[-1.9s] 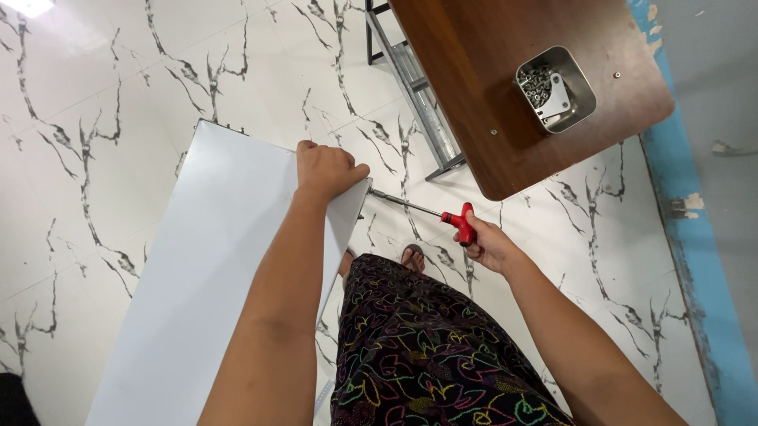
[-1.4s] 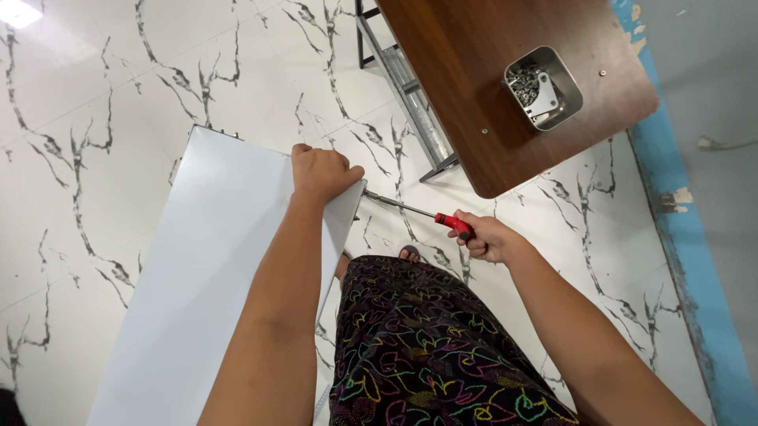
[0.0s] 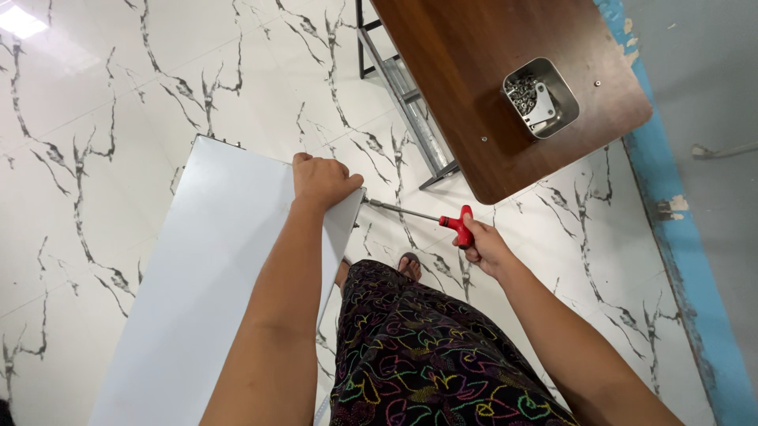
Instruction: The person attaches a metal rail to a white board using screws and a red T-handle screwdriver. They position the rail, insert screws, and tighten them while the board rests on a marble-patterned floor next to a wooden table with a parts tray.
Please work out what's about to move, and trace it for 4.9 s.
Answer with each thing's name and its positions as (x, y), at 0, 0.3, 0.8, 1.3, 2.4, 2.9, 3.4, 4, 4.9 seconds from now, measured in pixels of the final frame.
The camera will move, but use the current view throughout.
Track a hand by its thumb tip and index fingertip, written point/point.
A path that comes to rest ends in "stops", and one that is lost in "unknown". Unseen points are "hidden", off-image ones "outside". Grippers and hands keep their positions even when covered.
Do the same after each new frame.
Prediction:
right hand: (468, 214)/(457, 226) (466, 214)/(455, 228) (451, 232)/(455, 220) (472, 221)/(464, 234) (468, 232)/(470, 228) (468, 218)/(457, 231) (464, 216)/(454, 232) (451, 233)/(454, 228) (462, 217)/(453, 230)

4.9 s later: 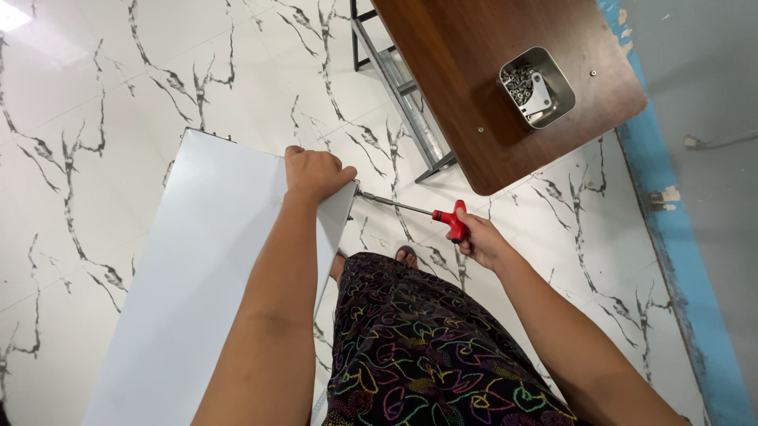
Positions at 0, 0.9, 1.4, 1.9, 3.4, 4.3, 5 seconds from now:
red T-handle socket screwdriver: (432, 214) (445, 225) (431, 234) (423, 234) (415, 244) (414, 242) (424, 241)
right hand: (460, 208)/(451, 222) (466, 232)/(468, 225) (459, 226)/(454, 240) (449, 228)/(444, 245) (439, 248)/(437, 256) (434, 260)/(440, 250) (455, 234)/(448, 249)

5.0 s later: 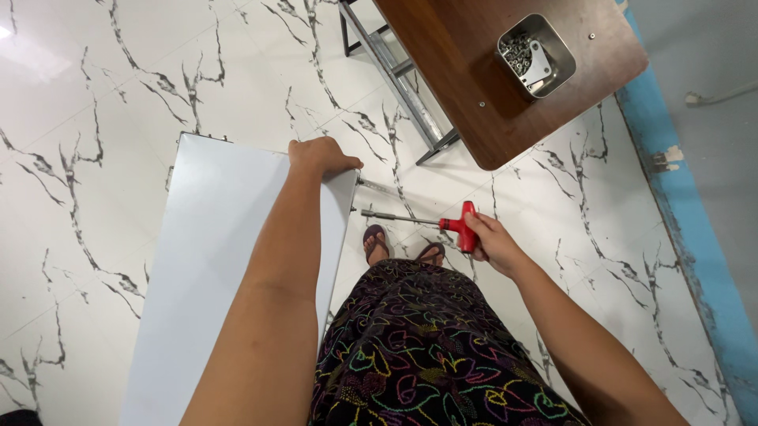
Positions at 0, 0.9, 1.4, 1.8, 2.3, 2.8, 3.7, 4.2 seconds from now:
right hand: (469, 213)/(464, 229) (450, 208)/(452, 234) (465, 226)/(471, 214) (467, 211)/(462, 222) (458, 209)/(451, 220) (452, 232)/(458, 215) (464, 214)/(457, 223) (452, 221)/(453, 217)

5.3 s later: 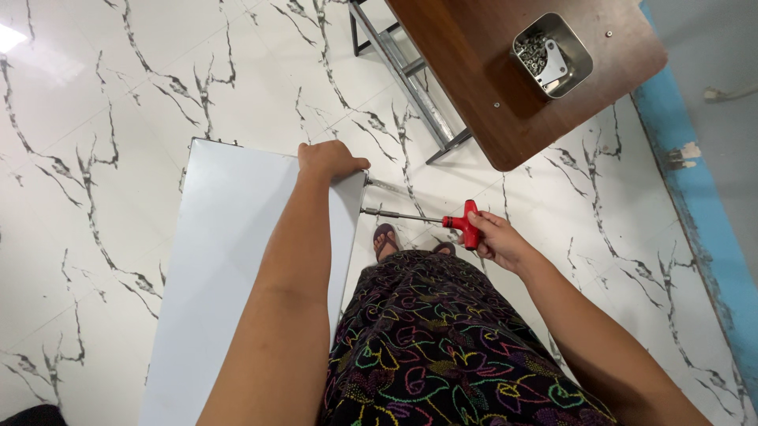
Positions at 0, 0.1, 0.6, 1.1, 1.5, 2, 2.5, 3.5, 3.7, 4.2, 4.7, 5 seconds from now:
red T-handle socket screwdriver: (442, 221) (442, 222) (437, 219) (454, 223) (441, 220) (436, 224) (454, 202) (507, 123) (512, 119) (509, 128) stops
left hand: (366, 167)/(343, 171) (366, 167)/(343, 171) (364, 167)/(341, 171) (364, 166)/(340, 170) (363, 166)/(340, 171) (363, 167)/(339, 171) (363, 167)/(339, 172) (361, 178)/(343, 179) (362, 180)/(344, 182) (366, 190)/(345, 194) (369, 195)/(352, 197) (368, 194)/(357, 194)
right hand: (471, 213)/(466, 224) (471, 213)/(466, 223) (459, 225)/(460, 221) (483, 216)/(478, 223) (472, 211)/(465, 223) (456, 233)/(461, 223) (480, 206)/(476, 212) (524, 142)/(518, 150) (514, 149)/(517, 153) (369, 207)/(366, 203) (368, 204)/(364, 203) (369, 198)/(368, 204)

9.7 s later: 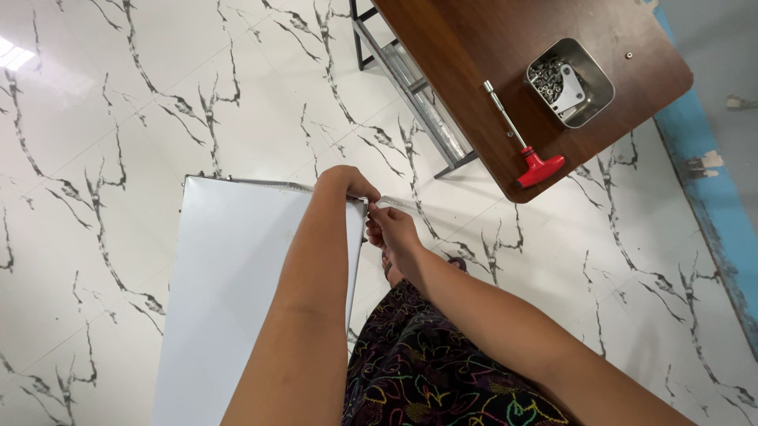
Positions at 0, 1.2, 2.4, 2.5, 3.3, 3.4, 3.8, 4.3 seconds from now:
small metal nut: (370, 209) (369, 210) (545, 121) (577, 95) hidden hidden hidden hidden
right hand: (372, 205)/(372, 218) (371, 210)/(371, 214) (519, 130)/(523, 121) (557, 92)/(565, 91) (372, 211)/(372, 209) (373, 210)/(373, 212) (372, 211)/(371, 215) (372, 215)/(371, 218)

